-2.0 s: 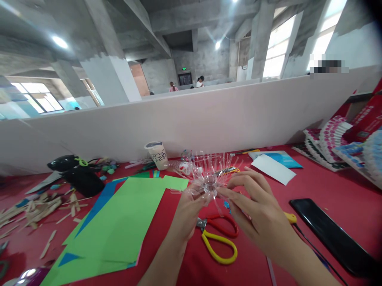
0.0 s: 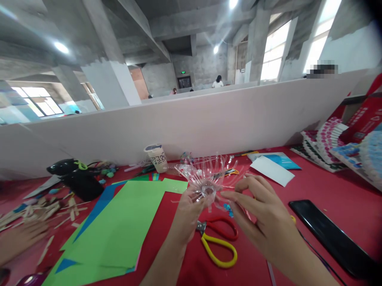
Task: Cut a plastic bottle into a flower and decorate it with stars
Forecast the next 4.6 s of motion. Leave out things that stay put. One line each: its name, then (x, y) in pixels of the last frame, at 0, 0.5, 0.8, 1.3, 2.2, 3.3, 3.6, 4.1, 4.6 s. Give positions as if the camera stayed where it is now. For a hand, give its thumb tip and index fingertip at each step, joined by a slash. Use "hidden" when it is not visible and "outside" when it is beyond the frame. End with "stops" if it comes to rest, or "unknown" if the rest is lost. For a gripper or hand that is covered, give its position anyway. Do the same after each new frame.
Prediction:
right hand: (233, 202)/(222, 200) (238, 200)/(228, 197) (232, 201)/(219, 197) (230, 203)/(216, 197) (226, 208)/(212, 196) (253, 208)/(239, 193) (237, 204)/(223, 197) (250, 202)/(237, 203) (245, 207)/(232, 204)

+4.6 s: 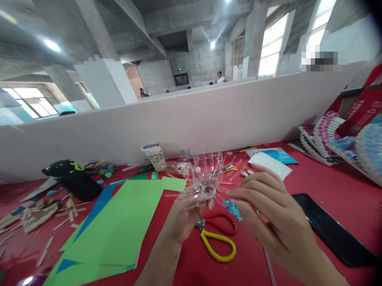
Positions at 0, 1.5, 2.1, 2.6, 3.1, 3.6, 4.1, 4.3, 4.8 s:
left hand: (209, 196)/(212, 187) (206, 195)/(208, 185) (206, 194)/(207, 182) (208, 196)/(208, 181) (213, 201)/(214, 187) (215, 207)/(215, 189) (212, 205)/(214, 185) stops
right hand: (241, 203)/(228, 200) (226, 207)/(209, 190) (225, 210)/(211, 191) (238, 204)/(227, 194) (280, 187)/(265, 186) (245, 192)/(234, 191) (234, 196)/(222, 196) (232, 198)/(219, 198) (238, 192)/(227, 195)

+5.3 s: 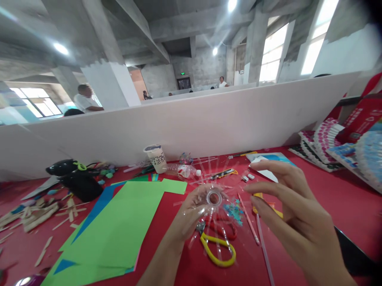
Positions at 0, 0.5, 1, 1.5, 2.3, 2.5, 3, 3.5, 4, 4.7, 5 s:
clear plastic bottle-top flower: (214, 198) (214, 195) (214, 208) (214, 216) (223, 194) (222, 193) (217, 191) (219, 194) stops
left hand: (216, 205)/(219, 188) (218, 205)/(216, 188) (221, 220)/(220, 208) (220, 229)/(216, 210) (231, 202)/(230, 185) (228, 202)/(228, 185) (222, 199)/(223, 183) (224, 203)/(225, 186) (224, 206)/(225, 188) stops
right hand: (259, 197)/(248, 194) (265, 183)/(254, 182) (265, 185)/(257, 186) (235, 192)/(228, 197) (237, 185)/(234, 189) (235, 185)/(233, 191) (236, 183)/(232, 186) (250, 180)/(240, 181) (242, 187)/(229, 192) (245, 187)/(233, 190) (256, 185)/(244, 186)

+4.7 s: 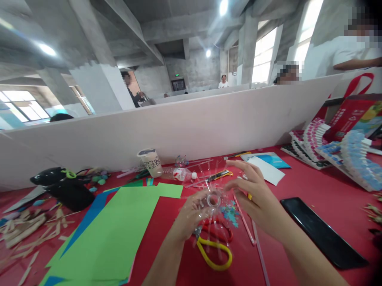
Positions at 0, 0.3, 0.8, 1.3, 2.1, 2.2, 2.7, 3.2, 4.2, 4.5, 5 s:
clear plastic bottle-top flower: (213, 199) (213, 200) (213, 199) (213, 198) (209, 192) (208, 193) (203, 191) (201, 191) (209, 212) (208, 222) (200, 215)
left hand: (218, 209)/(220, 192) (219, 208)/(221, 192) (218, 209)/(220, 192) (218, 207)/(219, 191) (214, 201)/(213, 187) (214, 201)/(212, 188) (209, 196)/(205, 187) (207, 196)/(202, 186) (217, 219)/(210, 205) (219, 231)/(213, 218) (210, 224)/(207, 222)
right hand: (238, 190)/(226, 194) (247, 188)/(236, 190) (249, 195)/(234, 188) (232, 202)/(224, 201) (227, 197)/(223, 201) (226, 202)/(220, 206) (243, 195)/(237, 199) (230, 203)/(224, 201) (224, 230)/(218, 207) (220, 230)/(216, 220) (224, 225)/(223, 220)

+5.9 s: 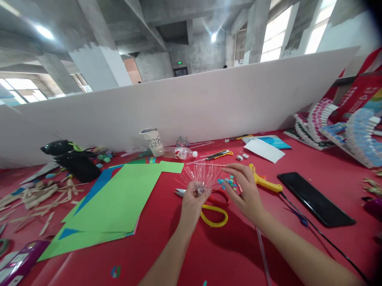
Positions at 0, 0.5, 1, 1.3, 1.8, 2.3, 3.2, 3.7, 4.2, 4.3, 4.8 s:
clear plastic bottle-top flower: (199, 184) (203, 186) (207, 189) (214, 194) (214, 196) (208, 188) (206, 187) (202, 183) (200, 183) (200, 183) (196, 182)
left hand: (210, 189)/(204, 187) (212, 192)/(208, 182) (214, 194)/(211, 185) (219, 200)/(218, 189) (217, 203)/(222, 188) (214, 194)/(211, 183) (212, 192)/(208, 181) (208, 190)/(204, 180) (207, 190)/(200, 179) (206, 189)/(199, 179) (204, 187)/(197, 177)
right hand: (226, 182)/(222, 171) (237, 174)/(230, 169) (227, 185)/(219, 176) (214, 215)/(207, 179) (211, 213)/(205, 184) (213, 204)/(209, 178) (234, 187)/(231, 186) (229, 165)/(225, 170) (217, 175)/(218, 178) (215, 175)/(216, 178) (209, 174)/(209, 180)

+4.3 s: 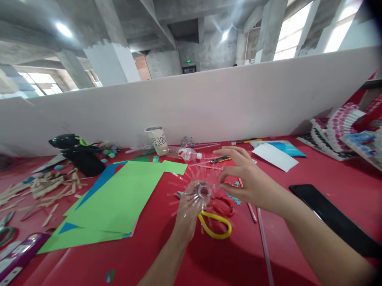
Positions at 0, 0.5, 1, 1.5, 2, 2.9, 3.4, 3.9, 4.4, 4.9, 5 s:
clear plastic bottle-top flower: (204, 191) (199, 189) (200, 189) (200, 190) (200, 191) (202, 191) (204, 194) (206, 195) (210, 200) stops
left hand: (210, 198)/(203, 185) (207, 195)/(201, 183) (204, 193)/(200, 183) (207, 194)/(202, 181) (207, 195)/(204, 185) (207, 196)/(204, 185) (210, 199)/(204, 186) (211, 203)/(208, 188) (212, 209)/(215, 196) (210, 206)/(216, 192) (210, 205)/(216, 192)
right hand: (221, 184)/(222, 188) (215, 182)/(214, 189) (213, 181)/(211, 187) (211, 180)/(209, 187) (212, 181)/(211, 189) (225, 183)/(219, 189) (224, 188)/(223, 194) (230, 182)/(226, 189) (228, 185)/(218, 181) (229, 191)/(219, 190) (230, 194)/(217, 190)

